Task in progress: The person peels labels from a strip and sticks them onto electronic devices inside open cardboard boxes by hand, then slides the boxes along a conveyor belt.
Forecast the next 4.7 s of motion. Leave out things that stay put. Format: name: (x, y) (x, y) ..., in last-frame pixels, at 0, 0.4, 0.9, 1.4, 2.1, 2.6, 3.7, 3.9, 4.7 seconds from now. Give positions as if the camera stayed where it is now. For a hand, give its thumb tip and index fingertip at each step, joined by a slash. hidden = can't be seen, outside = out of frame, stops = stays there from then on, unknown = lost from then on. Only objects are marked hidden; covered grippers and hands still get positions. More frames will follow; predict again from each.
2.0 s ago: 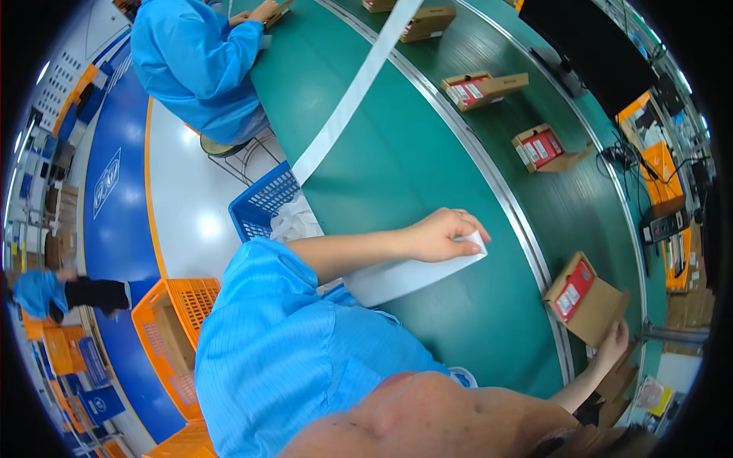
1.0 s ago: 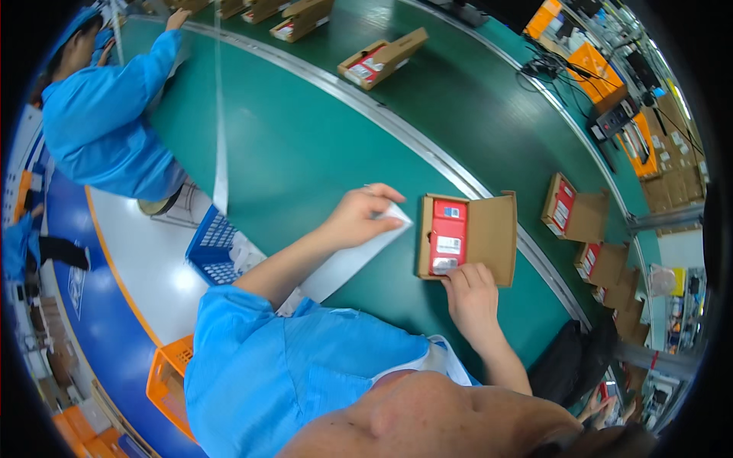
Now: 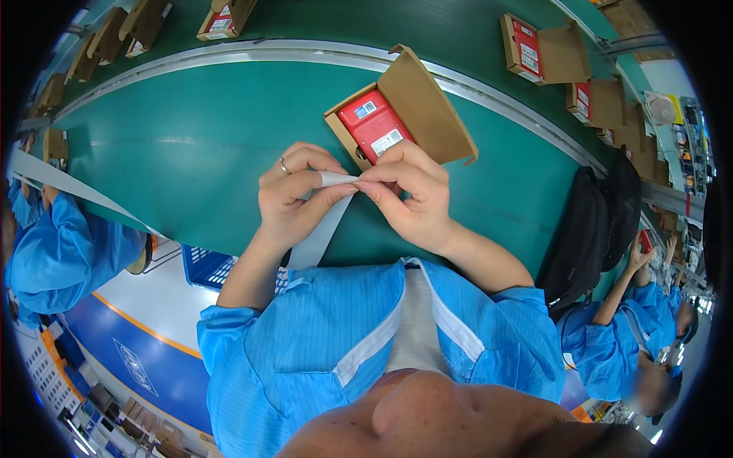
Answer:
white label strip: (324, 218) (324, 215) (360, 176) (363, 177) (312, 242) (280, 199) (293, 228) (291, 242) (290, 253)
open cardboard box with red device: (392, 120) (392, 120) (394, 119) (393, 123) (390, 126) (185, 12) stops
open cardboard box with red device: (543, 52) (543, 52) (543, 52) (543, 52) (543, 52) (498, 33) (383, 129) stops
left hand: (353, 191)/(346, 180) (351, 192)/(341, 178) (362, 184)/(357, 178) (363, 181)/(364, 172) (367, 179)/(365, 172) (286, 155)/(294, 146) (322, 166)/(316, 168) (322, 204)/(302, 207) (308, 229)/(303, 223)
right hand: (361, 186)/(365, 178) (359, 189)/(363, 178) (396, 124)/(398, 121) (392, 127)/(396, 126) (449, 107)/(447, 75) (543, 30)/(559, 14) (336, 186)/(326, 168) (313, 201)/(310, 192) (321, 197)/(316, 194)

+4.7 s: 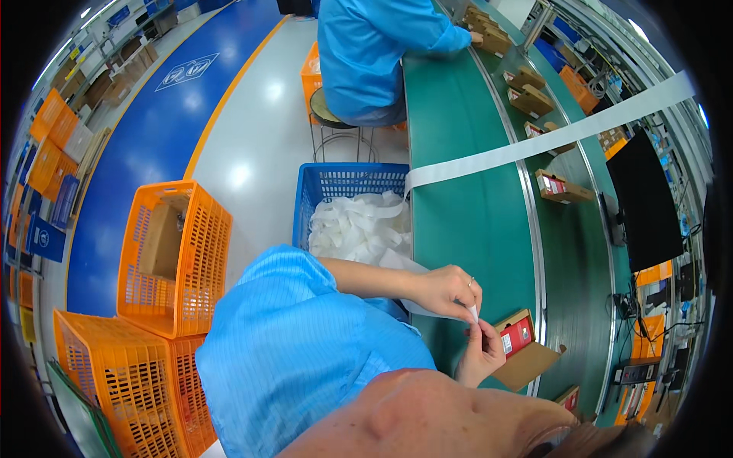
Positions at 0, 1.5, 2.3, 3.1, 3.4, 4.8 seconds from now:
white label strip: (426, 307) (471, 340) (462, 335) (276, 126) (283, 133) (445, 284)
open cardboard box with red device: (522, 348) (516, 354) (515, 352) (516, 360) (539, 378) (555, 189)
open cardboard box with red device: (567, 401) (567, 401) (567, 401) (567, 401) (567, 401) (567, 311)
left hand: (467, 324)/(467, 319) (467, 347)/(474, 339) (471, 339)/(475, 333) (162, 90)/(168, 85) (253, 61)/(270, 59) (482, 280)/(485, 287)
right hand: (472, 325)/(475, 322) (501, 353)/(499, 354) (496, 352)/(502, 352) (475, 363)/(483, 361) (503, 378)/(505, 376) (536, 326)/(537, 321)

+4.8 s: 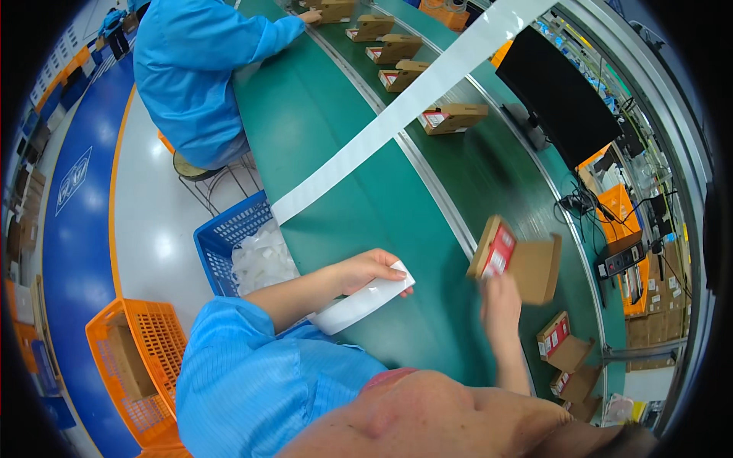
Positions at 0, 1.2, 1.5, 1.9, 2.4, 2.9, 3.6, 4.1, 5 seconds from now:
white label strip: (364, 300) (411, 339) (410, 340) (413, 339) (379, 344) (419, 338) (425, 338) (401, 328) (381, 317)
open cardboard box with red device: (515, 260) (486, 323) (486, 323) (486, 323) (481, 324) (481, 322) (484, 320) (490, 323) (462, 121)
open cardboard box with red device: (564, 343) (564, 343) (564, 343) (564, 343) (564, 343) (564, 343) (564, 343) (564, 343) (492, 173)
left hand: (401, 277)/(409, 281) (435, 334)/(446, 332) (433, 336)/(440, 330) (434, 337)/(440, 328) (421, 336)/(432, 334) (414, 338)/(416, 334) (418, 334)/(422, 332) (426, 318)/(437, 315) (428, 293)/(423, 293)
right hand: (487, 290)/(486, 285) (441, 337)/(446, 331) (441, 339)/(449, 335) (445, 337)/(453, 337) (465, 325)/(466, 325) (460, 326)/(462, 328) (459, 326)/(461, 325) (439, 357)/(446, 351) (463, 188)/(467, 179)

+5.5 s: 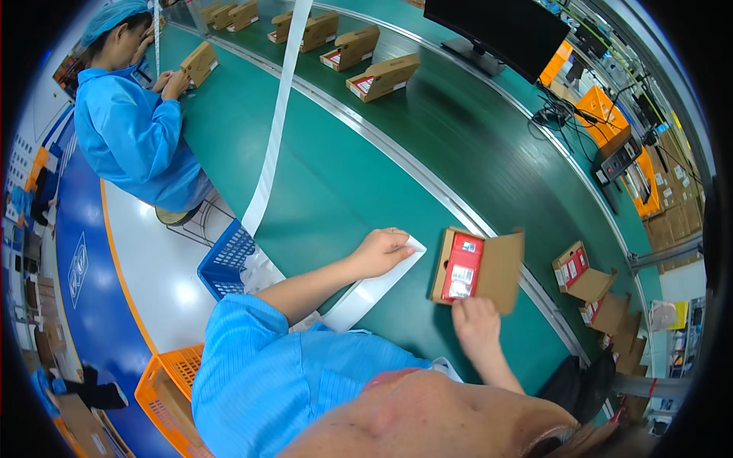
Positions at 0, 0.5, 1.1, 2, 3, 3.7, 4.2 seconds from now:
white label strip: (369, 292) (385, 321) (391, 318) (391, 315) (429, 311) (430, 304) (373, 288)
open cardboard box with red device: (476, 269) (477, 272) (477, 272) (477, 272) (478, 276) (477, 270) (553, 252)
left hand: (408, 252)/(406, 252) (431, 308)/(433, 302) (437, 303)/(433, 294) (441, 289)/(439, 284) (421, 318)/(421, 308) (424, 309)/(422, 301) (397, 256)/(404, 256)
right hand: (460, 312)/(459, 304) (430, 305)/(435, 297) (443, 303)/(445, 298) (465, 313)/(469, 313) (471, 280)/(469, 280) (467, 283)/(476, 280) (530, 292)/(533, 281)

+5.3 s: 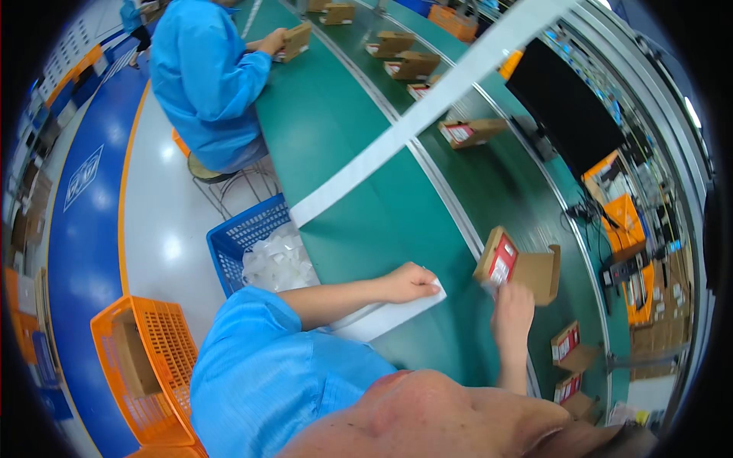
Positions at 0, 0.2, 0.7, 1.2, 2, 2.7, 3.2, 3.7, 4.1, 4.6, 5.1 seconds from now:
white label strip: (389, 315) (387, 317) (406, 347) (423, 346) (436, 336) (445, 342) (445, 344) (414, 336) (391, 310) stops
open cardboard box with red device: (515, 266) (488, 333) (487, 336) (487, 336) (487, 336) (485, 336) (480, 339) (503, 330) (466, 134) stops
open cardboard box with red device: (573, 349) (573, 349) (573, 349) (573, 349) (573, 349) (573, 349) (573, 349) (573, 349) (573, 349) (505, 196) (478, 327)
left hand: (437, 290)/(426, 293) (439, 295)/(435, 300) (442, 335)/(445, 335) (447, 343)/(454, 339) (450, 339)/(452, 328) (439, 344)/(451, 340) (438, 342)/(448, 341) (444, 327)/(459, 325) (436, 283)/(434, 281) (442, 289)/(431, 287) (435, 292)/(440, 291)
right hand: (500, 295)/(501, 296) (460, 364)/(463, 360) (447, 343)/(451, 334) (456, 349)/(461, 343) (448, 361)/(458, 360) (479, 334)/(480, 337) (474, 339)/(476, 339) (479, 366)/(485, 361) (478, 254)/(483, 240) (493, 219)/(494, 215) (439, 355)/(451, 338)

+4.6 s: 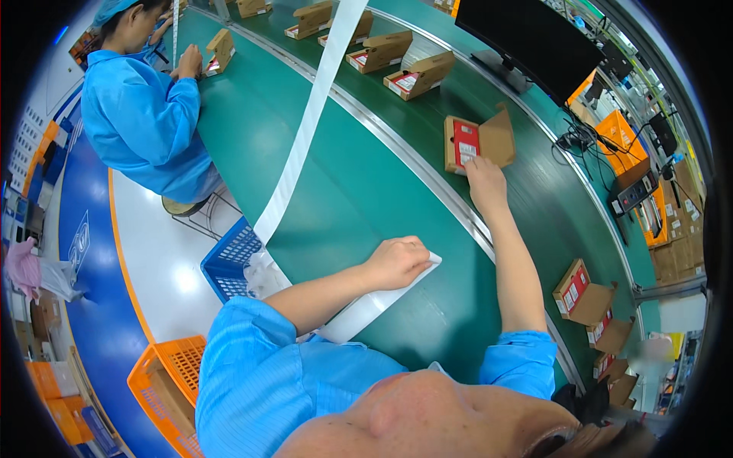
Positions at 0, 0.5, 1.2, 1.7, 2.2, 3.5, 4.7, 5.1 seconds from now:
white label strip: (372, 303) (376, 301) (404, 326) (409, 324) (409, 323) (433, 318) (410, 323) (391, 311)
open cardboard box with red device: (478, 143) (475, 299) (483, 295) (483, 295) (483, 295) (489, 295) (494, 289) (471, 122)
left hand: (430, 265)/(416, 267) (421, 271)/(427, 268) (432, 320)/(436, 312) (433, 318)/(428, 306) (429, 313)/(431, 305) (425, 321)/(436, 313) (434, 312)/(443, 309) (420, 292)/(429, 289)
right hand: (470, 171)/(471, 167) (440, 339)/(448, 320) (438, 322)/(443, 312) (443, 316)/(448, 312) (449, 315)/(453, 313) (475, 296)/(476, 296) (468, 338)/(473, 326) (514, 266)/(516, 254)

